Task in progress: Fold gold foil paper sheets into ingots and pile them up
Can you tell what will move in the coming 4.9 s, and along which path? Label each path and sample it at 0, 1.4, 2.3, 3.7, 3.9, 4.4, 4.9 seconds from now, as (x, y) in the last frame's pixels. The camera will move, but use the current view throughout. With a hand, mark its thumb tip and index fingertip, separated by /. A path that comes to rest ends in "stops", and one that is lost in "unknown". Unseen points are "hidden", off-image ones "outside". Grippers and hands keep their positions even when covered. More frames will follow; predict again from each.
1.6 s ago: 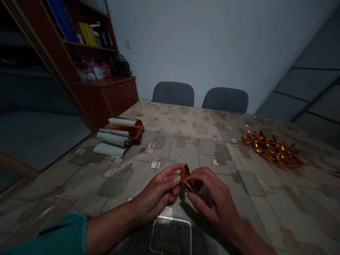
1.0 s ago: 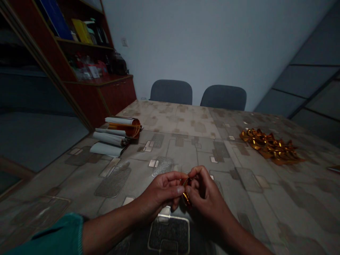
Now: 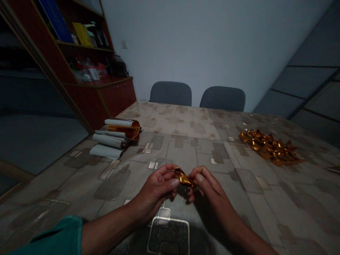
folded gold foil ingot: (183, 178) (180, 198) (187, 193) (186, 186) (186, 189) stops
left hand: (182, 182)/(178, 171) (188, 189)/(179, 186) (189, 187)/(181, 187) (184, 188)/(179, 182) (186, 191)/(181, 187) (187, 194)/(182, 190) (187, 194)/(182, 190)
right hand: (194, 175)/(190, 183) (182, 191)/(181, 189) (187, 185)/(185, 188) (186, 186)/(188, 186) (185, 187)/(188, 185) (186, 187)/(186, 188) (185, 187)/(188, 189)

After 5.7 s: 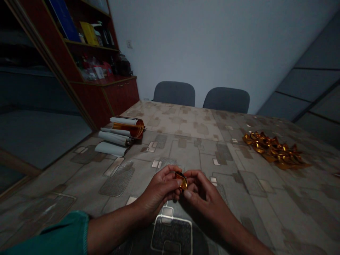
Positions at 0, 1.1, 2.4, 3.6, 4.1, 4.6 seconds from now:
folded gold foil ingot: (182, 181) (195, 168) hidden hidden hidden hidden
left hand: (185, 181)/(180, 172) (179, 177)/(179, 169) (181, 179)/(181, 173) unknown
right hand: (183, 192)/(182, 181) (197, 173)/(194, 169) (250, 148)/(255, 152) (198, 170)/(194, 174) stops

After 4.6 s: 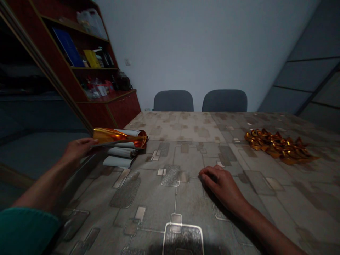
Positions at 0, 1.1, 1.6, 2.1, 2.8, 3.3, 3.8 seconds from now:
gold foil sheet with white back: hidden (191, 187) (203, 207) (202, 203) (202, 202) (198, 194) (196, 193)
right hand: (203, 175)/(200, 179) (204, 204)/(197, 208) (228, 220)/(204, 213) (217, 213)/(211, 221) (224, 194)/(215, 198) (230, 209)/(213, 206) unknown

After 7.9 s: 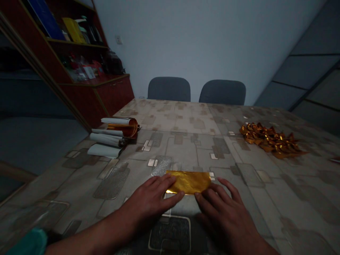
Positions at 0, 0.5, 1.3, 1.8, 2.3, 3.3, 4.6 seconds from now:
gold foil sheet with white back: (188, 182) (188, 182) (185, 183) (185, 183) (184, 177) (187, 169) (191, 177)
left hand: (166, 198)/(183, 194) (150, 198)/(168, 194) (173, 192)/(181, 187) (173, 194)/(173, 189) (179, 187)/(180, 179) (168, 171)/(174, 168) (179, 193)/(182, 193)
right hand: (196, 208)/(194, 197) (210, 202)/(205, 202) (193, 188)/(197, 188) (193, 192)/(195, 189) (186, 182)/(186, 186) (222, 160)/(215, 157) (185, 192)/(187, 196)

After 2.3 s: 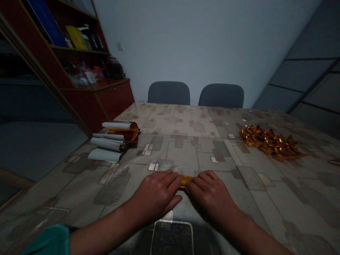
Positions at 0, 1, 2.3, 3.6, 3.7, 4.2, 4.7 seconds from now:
gold foil sheet with white back: (185, 181) (188, 173) (192, 181) stops
left hand: (180, 191)/(181, 183) (169, 176)/(175, 172) (181, 198)/(184, 197) (172, 186)/(171, 188) (172, 187)/(170, 188) (170, 186)/(172, 184) (175, 188)/(186, 186)
right hand: (187, 187)/(188, 190) (223, 163)/(216, 161) (187, 197)/(188, 201) (191, 187)/(195, 195) (191, 186)/(195, 195) (190, 185)/(194, 193) (189, 187)/(191, 188)

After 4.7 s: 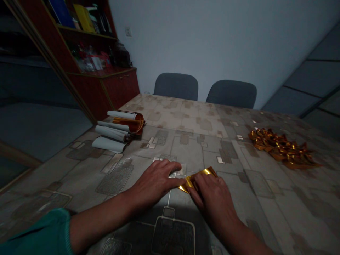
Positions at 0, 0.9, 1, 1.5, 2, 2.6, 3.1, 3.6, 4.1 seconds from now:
gold foil sheet with white back: (193, 180) (198, 182) (198, 182) (195, 181) (193, 181) (191, 184) (193, 183) (192, 185) (198, 189)
left hand: (177, 185)/(189, 184) (181, 179)/(189, 175) (182, 189)/(189, 182) (180, 218)/(189, 188) (180, 233)/(195, 197) (177, 236)/(196, 197) (178, 233)/(191, 191) (180, 203)/(187, 185) (183, 206)/(195, 195)
right hand: (191, 185)/(193, 186) (197, 215)/(185, 193) (196, 215)/(184, 192) (195, 216)/(186, 195) (192, 196)/(184, 185) (196, 189)/(187, 175) (199, 197)/(187, 193) (201, 193)/(191, 191) (214, 177)/(206, 169)

